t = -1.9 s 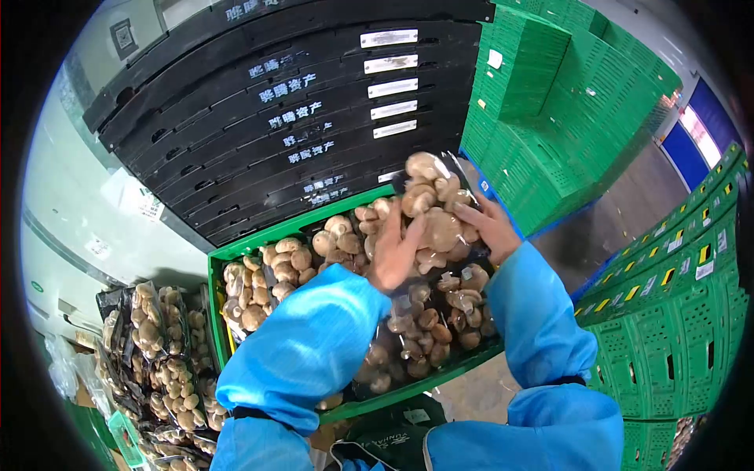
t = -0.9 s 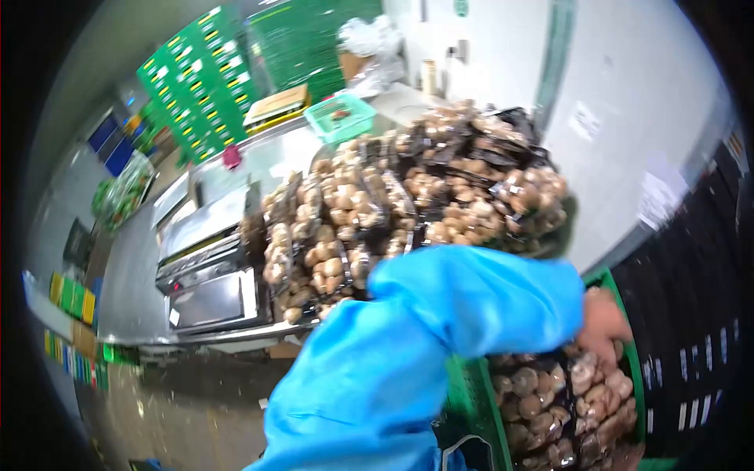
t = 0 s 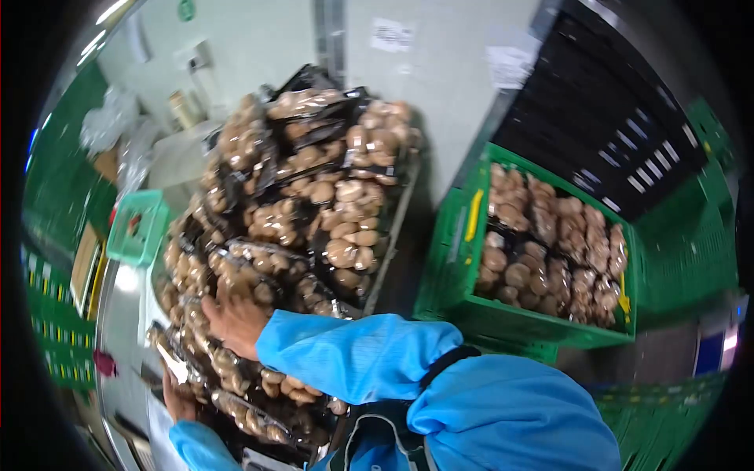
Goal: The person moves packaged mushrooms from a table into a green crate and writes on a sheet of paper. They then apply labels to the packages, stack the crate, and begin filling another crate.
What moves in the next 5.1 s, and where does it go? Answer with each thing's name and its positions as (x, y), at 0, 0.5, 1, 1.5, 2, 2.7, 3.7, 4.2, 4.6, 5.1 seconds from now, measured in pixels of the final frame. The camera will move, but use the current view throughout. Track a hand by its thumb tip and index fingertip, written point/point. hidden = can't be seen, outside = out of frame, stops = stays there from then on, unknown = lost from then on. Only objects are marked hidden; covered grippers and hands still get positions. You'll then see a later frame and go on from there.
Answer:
wrapped mushroom tray: (218, 341) (528, 238) (497, 260) (505, 255) stops
wrapped mushroom tray: (177, 359) (132, 348) (512, 201) (569, 272) (551, 271) stops
wrapped mushroom tray: hidden hidden hidden hidden hidden (252, 291) (486, 248) (576, 285) stops
left hand: (168, 373)/(177, 362) (126, 366)/(136, 349) (493, 198)/(487, 188) (560, 290)/(556, 251) (526, 287)/(530, 245) (482, 277)/(484, 238) (227, 313)/(201, 282) (242, 362)/(229, 344) (281, 255)/(264, 246) (322, 220)/(322, 219)
right hand: (225, 332)/(212, 294) (539, 235)/(547, 217) (511, 255)/(520, 250) (582, 253)/(567, 249) (574, 252)/(561, 249) (565, 250)/(569, 232) (531, 268)/(513, 243) (593, 286)/(586, 279) (575, 286)/(591, 268) (577, 288)/(595, 270)

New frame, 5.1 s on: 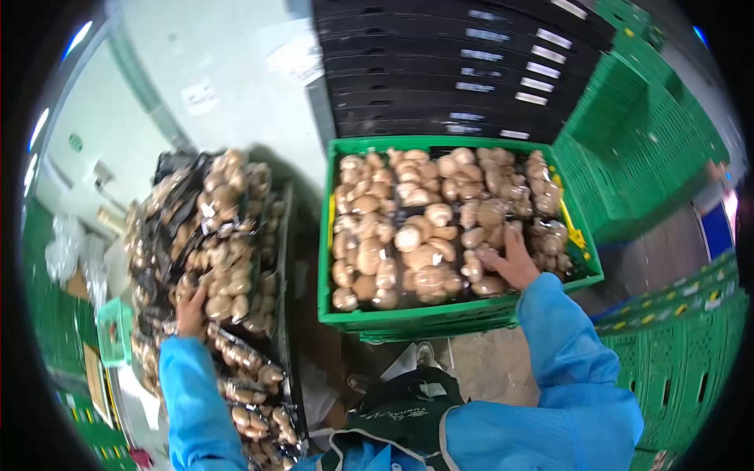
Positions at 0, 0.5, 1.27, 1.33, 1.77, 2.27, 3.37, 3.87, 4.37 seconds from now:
wrapped mushroom tray: (226, 280) (458, 210) (528, 242) stops
wrapped mushroom tray: (224, 188) (224, 188) (224, 188) (224, 188) (224, 190) (227, 193) (566, 239) (567, 241) hidden
left hand: (198, 287)/(203, 284) (419, 237)/(413, 223) (493, 267)/(499, 223) (494, 267)/(500, 224) (211, 213)/(198, 223) (208, 215)/(207, 207) (533, 255)/(547, 217) (535, 258)/(548, 220) (436, 326)/(427, 296)
right hand: (480, 256)/(508, 222) (545, 210)/(529, 201) (543, 223)/(540, 209) (537, 232)/(531, 218) (525, 251)/(544, 224) (521, 249)/(547, 225) (584, 215)/(582, 200) (577, 224)/(591, 200) (553, 217)/(541, 197)

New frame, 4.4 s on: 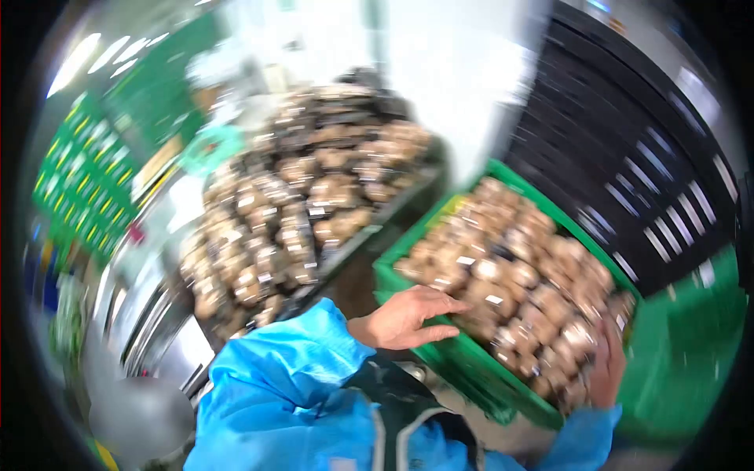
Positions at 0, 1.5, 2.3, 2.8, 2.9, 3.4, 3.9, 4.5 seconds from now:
sheet of labels: (186, 200) (147, 162) (200, 239) (120, 215) (109, 236) (99, 280) (128, 281) (146, 294)
black marker pen: hidden hidden (202, 159) (202, 159) (202, 159) (202, 159) (194, 168) (111, 249)
black marker cap: hidden hidden hidden hidden hidden (195, 163) (188, 169) (111, 260)
left hand: (452, 336)/(468, 310) (159, 167)/(158, 161) (171, 273)/(170, 265) (95, 265)/(94, 264) (92, 284)/(92, 284) (81, 315)/(81, 316) (108, 301)/(110, 305) (115, 276)/(111, 274)
right hand: (599, 344)/(604, 323) (275, 237)/(279, 229) (263, 187)/(257, 193) (192, 161)/(194, 163) (195, 160)/(197, 159) (201, 169)/(211, 168) (203, 167)/(205, 164) (112, 229)/(117, 232)

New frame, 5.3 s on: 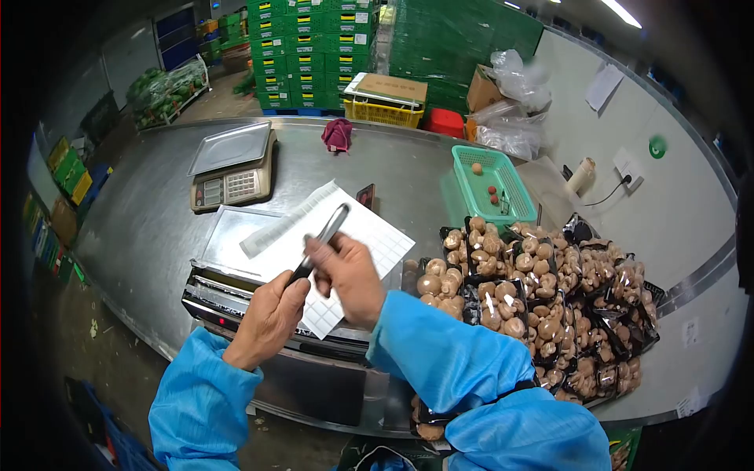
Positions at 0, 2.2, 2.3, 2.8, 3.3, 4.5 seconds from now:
black marker pen: (319, 243) (328, 231) (327, 232) (330, 231) (332, 232) (343, 218)
left hand: (302, 285)/(301, 303) (299, 274)/(290, 268) stops
right hand: (312, 236)/(309, 250) (319, 236)/(323, 241) (321, 238)/(323, 242) (323, 237)/(325, 241) (325, 238)/(329, 244) (334, 223)/(337, 226)

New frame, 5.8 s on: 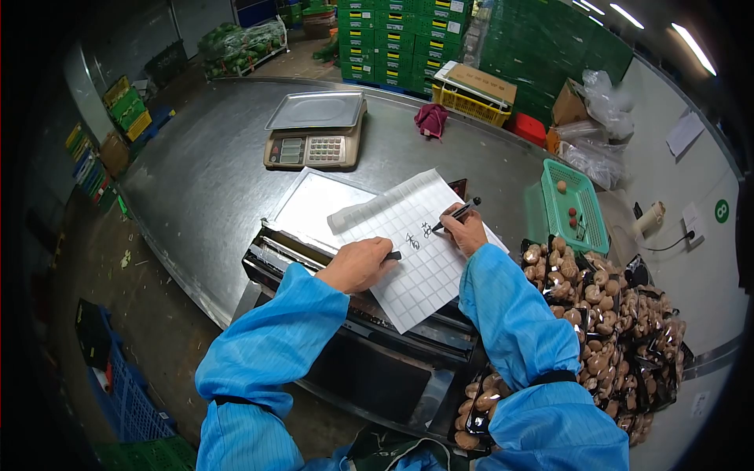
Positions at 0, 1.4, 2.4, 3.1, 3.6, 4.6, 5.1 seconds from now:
sheet of labels: (415, 247) (415, 247) (417, 244) (655, 369) outside outside hidden
black marker pen: (456, 214) (527, 290) (597, 235) hidden hidden hidden hidden
right hand: (444, 217)/(444, 222) (512, 287)/(506, 295) (577, 267)/(569, 265) (681, 425)/(664, 412) unknown

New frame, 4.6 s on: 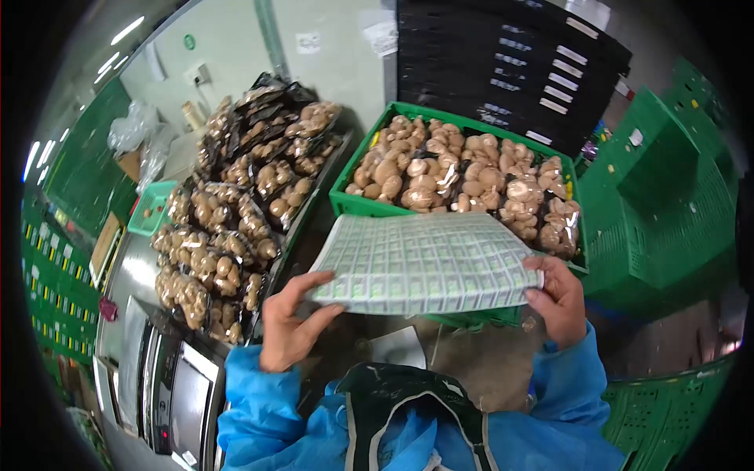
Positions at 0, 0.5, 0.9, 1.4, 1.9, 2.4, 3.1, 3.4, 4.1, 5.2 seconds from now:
sheet of labels: (424, 265) (473, 321) (443, 286) (365, 238) (358, 205) (388, 205) (373, 218) (406, 208) (446, 201) (423, 181)
small green and white label: hidden hidden hidden hidden (368, 179) (408, 121) (401, 124) stops
small green and white label: hidden hidden hidden hidden hidden (406, 112) (432, 111) (444, 118) (451, 120) (451, 120)
small green and white label: hidden hidden hidden hidden hidden hidden (441, 113) (452, 116) (478, 123) (482, 106)
left hand: (339, 309)/(327, 276) (354, 278)/(347, 267) (415, 247)/(414, 240) (368, 202)/(364, 206) (350, 164)/(355, 171) (353, 170)/(350, 179) (333, 212)/(331, 219) (363, 198)/(359, 204) (397, 189)/(393, 194) (398, 144)/(391, 146)
right hand: (528, 294)/(526, 264) (571, 329)/(568, 324) (512, 263)/(522, 230) (387, 208)/(385, 196) (371, 185)/(364, 173) (415, 114)/(414, 116) (439, 112)/(436, 112) (448, 125)/(444, 120) (478, 130)/(475, 125) (435, 170)/(430, 169)

